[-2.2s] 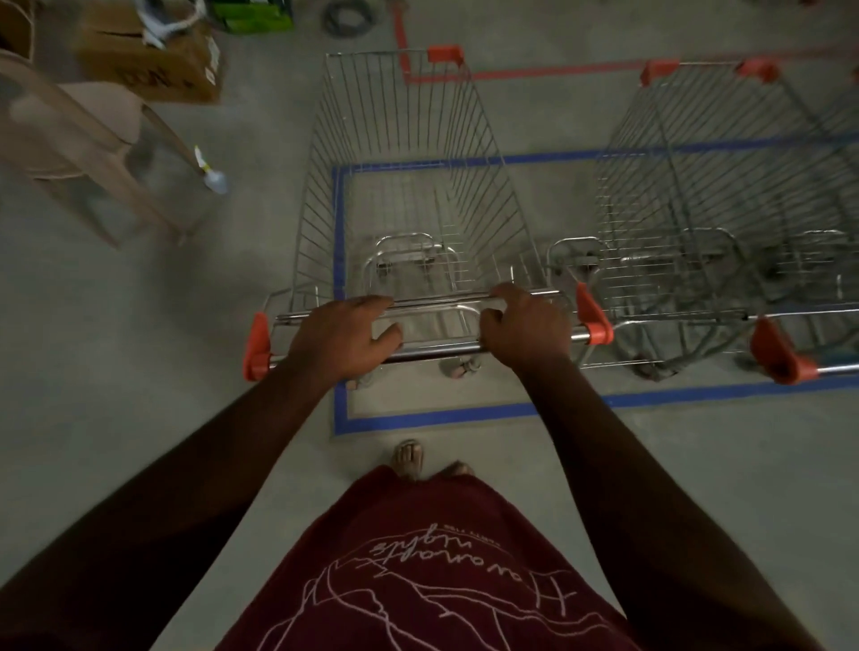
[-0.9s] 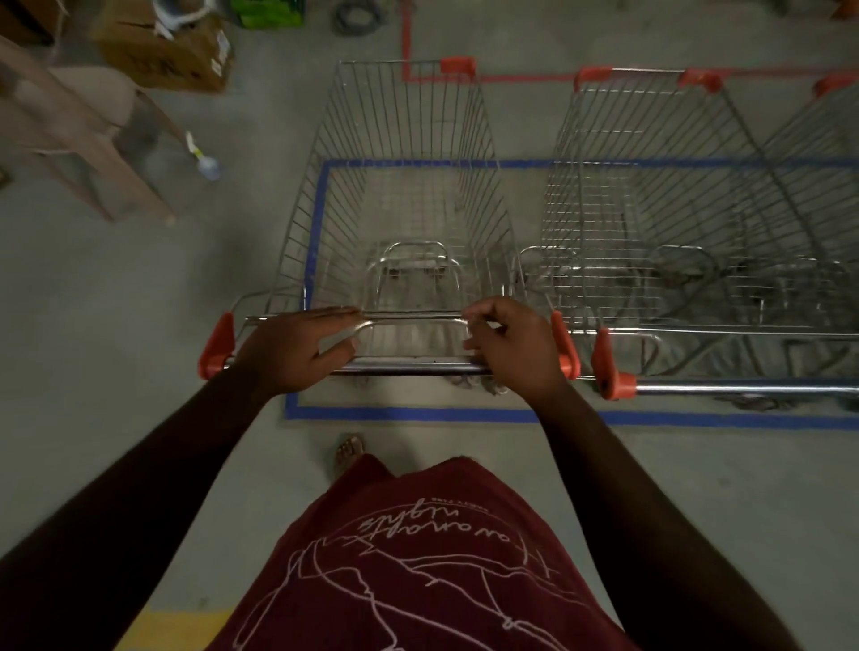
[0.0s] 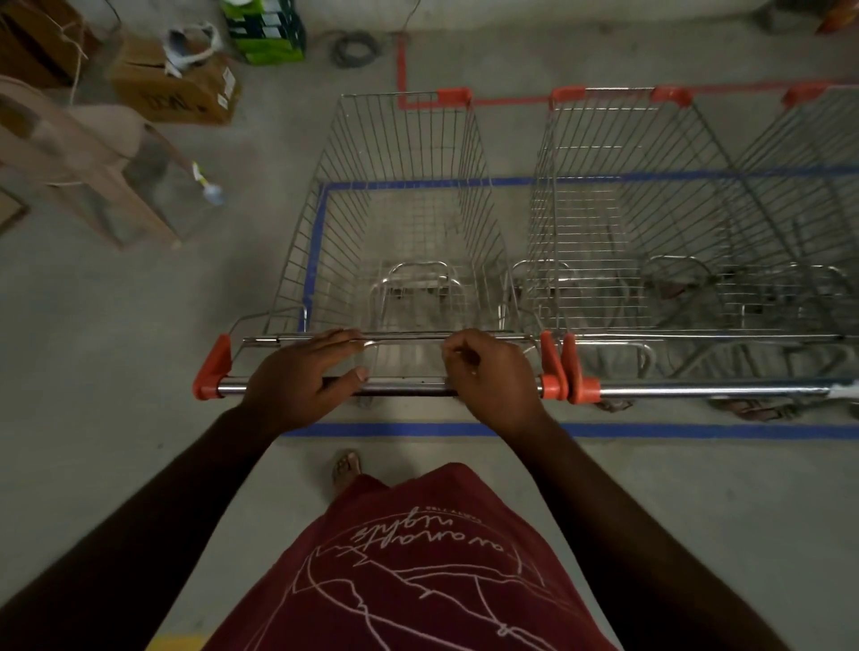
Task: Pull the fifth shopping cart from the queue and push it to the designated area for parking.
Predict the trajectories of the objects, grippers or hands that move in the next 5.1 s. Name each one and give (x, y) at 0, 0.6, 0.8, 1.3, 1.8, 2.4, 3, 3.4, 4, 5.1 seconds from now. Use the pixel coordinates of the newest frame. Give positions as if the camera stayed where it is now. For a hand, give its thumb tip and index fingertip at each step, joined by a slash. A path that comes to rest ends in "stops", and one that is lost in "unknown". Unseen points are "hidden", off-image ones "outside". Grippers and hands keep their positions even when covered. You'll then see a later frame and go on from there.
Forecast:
wire shopping cart with orange corners: (396, 258) (396, 256) (396, 256) (390, 252) (391, 250) (399, 249) (391, 240) stops
wire shopping cart with orange corners: (638, 248) (646, 245) (646, 245) (648, 244) (663, 249) (663, 245) (662, 247) (662, 247) (649, 243) (611, 236)
wire shopping cart with orange corners: (799, 228) (799, 228) (799, 228) (799, 228) (799, 228) (799, 228) (799, 228) (799, 228) outside outside
left hand: (362, 369)/(362, 338) (539, 394)/(528, 375) (536, 396)/(524, 378) (591, 405)/(552, 379) (594, 401)/(563, 370) (587, 399)/(562, 371) (738, 460)/(740, 417) outside outside outside
right hand: (451, 351)/(443, 348) (582, 362)/(591, 343) (597, 380)/(585, 371) (587, 380)/(577, 367) (621, 400)/(602, 376) (615, 399)/(611, 351) outside/(845, 446) outside outside outside

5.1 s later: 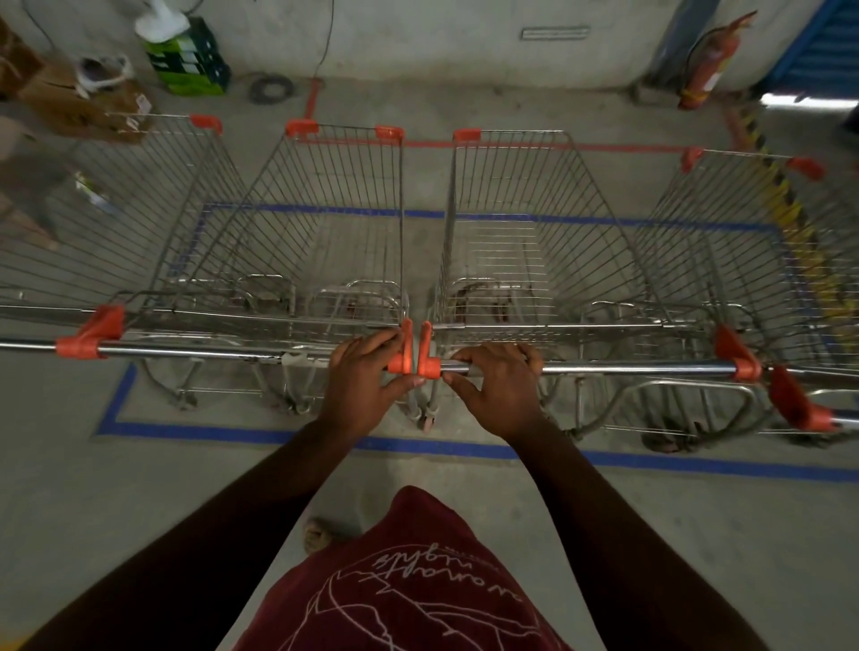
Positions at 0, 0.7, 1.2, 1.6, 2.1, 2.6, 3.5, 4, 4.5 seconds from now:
wire shopping cart with orange corners: (537, 262) (537, 262) (533, 264) (532, 257) (532, 257) (540, 261) (505, 266) (510, 262) (501, 266)
wire shopping cart with orange corners: (765, 275) (765, 275) (765, 275) (765, 275) (765, 275) outside (835, 271) (833, 272) (823, 275)
left hand: (422, 378)/(404, 332) (417, 376)/(401, 335) (416, 374)/(402, 334) (432, 367)/(426, 329) (619, 396)/(624, 366) (767, 376)/(746, 345) (753, 378)/(717, 335) (783, 384)/(740, 333) (789, 398)/(748, 349)
right hand: (448, 371)/(459, 361) (439, 369)/(451, 360) (440, 367)/(453, 357) (504, 362)/(508, 344) (664, 392)/(663, 367) outside (803, 357)/(807, 385) (791, 353)/(802, 381) (797, 363)/(806, 392)

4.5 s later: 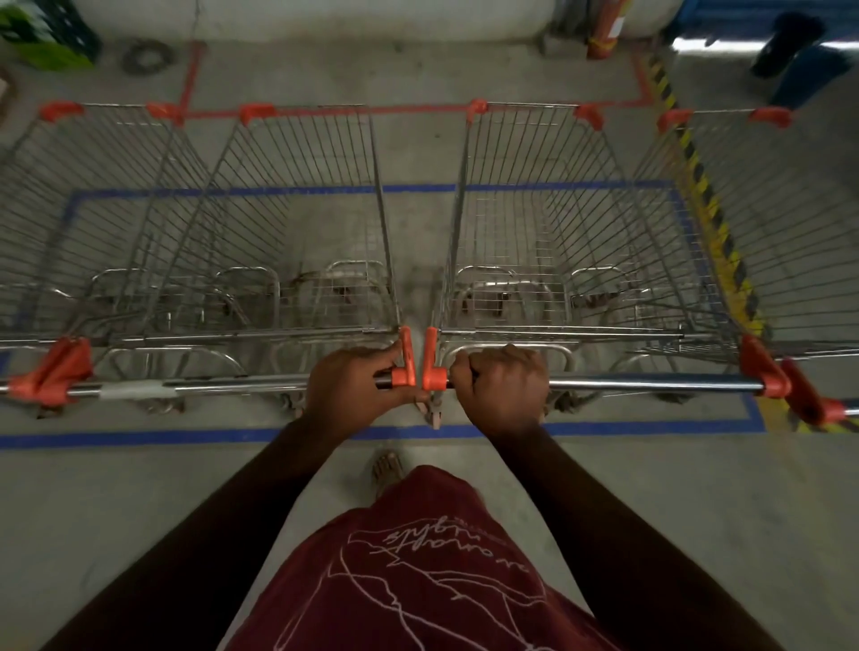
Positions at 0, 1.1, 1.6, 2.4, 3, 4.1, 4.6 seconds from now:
wire shopping cart with orange corners: (778, 242) (778, 242) (778, 242) (778, 242) (767, 255) stops
left hand: (427, 393)/(411, 342) (452, 387)/(449, 346) (524, 414)/(531, 387) (747, 378)/(748, 348) (814, 404)/(750, 328) (791, 389)/(747, 331) (801, 391)/(751, 334)
right hand: (470, 351)/(481, 379) (508, 393)/(524, 346) (578, 431)/(594, 386) (828, 380)/(830, 351) (807, 386)/(795, 383) (802, 378)/(784, 375) (807, 376)/(791, 373)

